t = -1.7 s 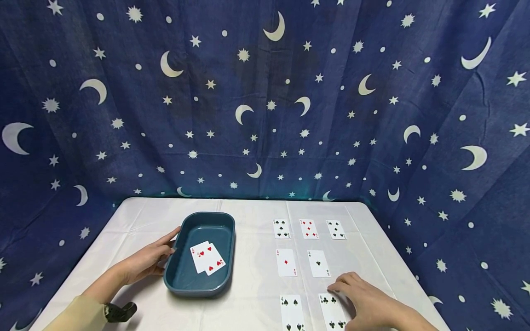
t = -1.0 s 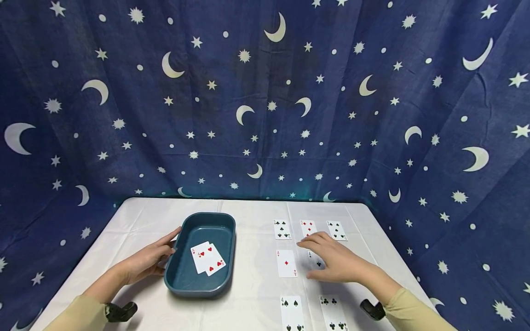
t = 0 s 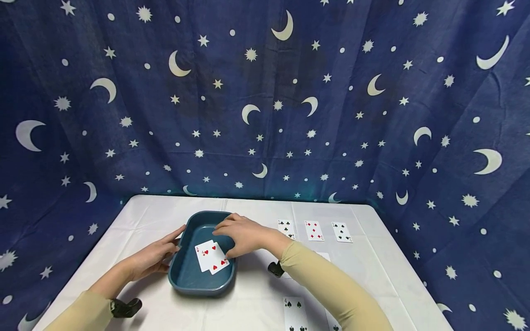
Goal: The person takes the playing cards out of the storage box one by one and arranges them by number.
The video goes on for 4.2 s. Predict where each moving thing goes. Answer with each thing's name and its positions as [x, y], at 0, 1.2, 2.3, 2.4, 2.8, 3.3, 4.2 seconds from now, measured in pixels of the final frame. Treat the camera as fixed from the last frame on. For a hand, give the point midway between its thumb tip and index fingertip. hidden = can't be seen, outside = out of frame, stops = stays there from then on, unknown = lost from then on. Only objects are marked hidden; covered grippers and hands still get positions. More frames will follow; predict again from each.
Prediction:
four of hearts playing card: [216, 258] [215, 258] [212, 257] [212, 255] [213, 242] [237, 233] [304, 257]
right hand: [219, 246] [218, 260] [216, 259] [215, 257] [215, 243] [240, 233] [306, 257]

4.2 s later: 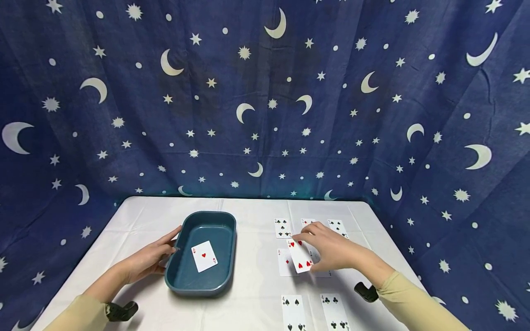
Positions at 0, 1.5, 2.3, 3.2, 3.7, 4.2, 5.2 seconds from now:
four of hearts playing card: [301, 256] [371, 307] stops
right hand: [303, 255] [374, 313] [368, 310] [290, 249] [238, 241] [211, 248] [206, 258]

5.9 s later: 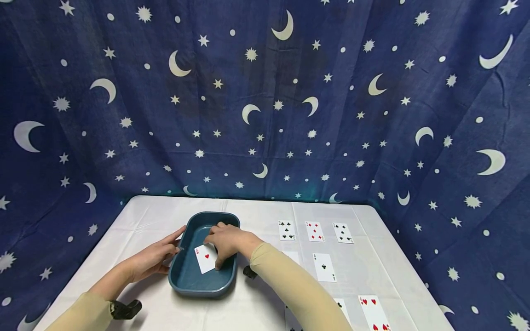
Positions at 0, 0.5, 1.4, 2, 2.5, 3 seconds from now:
ace of hearts playing card: [207, 257] [207, 250] [284, 241] [347, 258] [358, 267] [358, 269]
right hand: [209, 259] [210, 251] [289, 242] [353, 260] [365, 271] [364, 273]

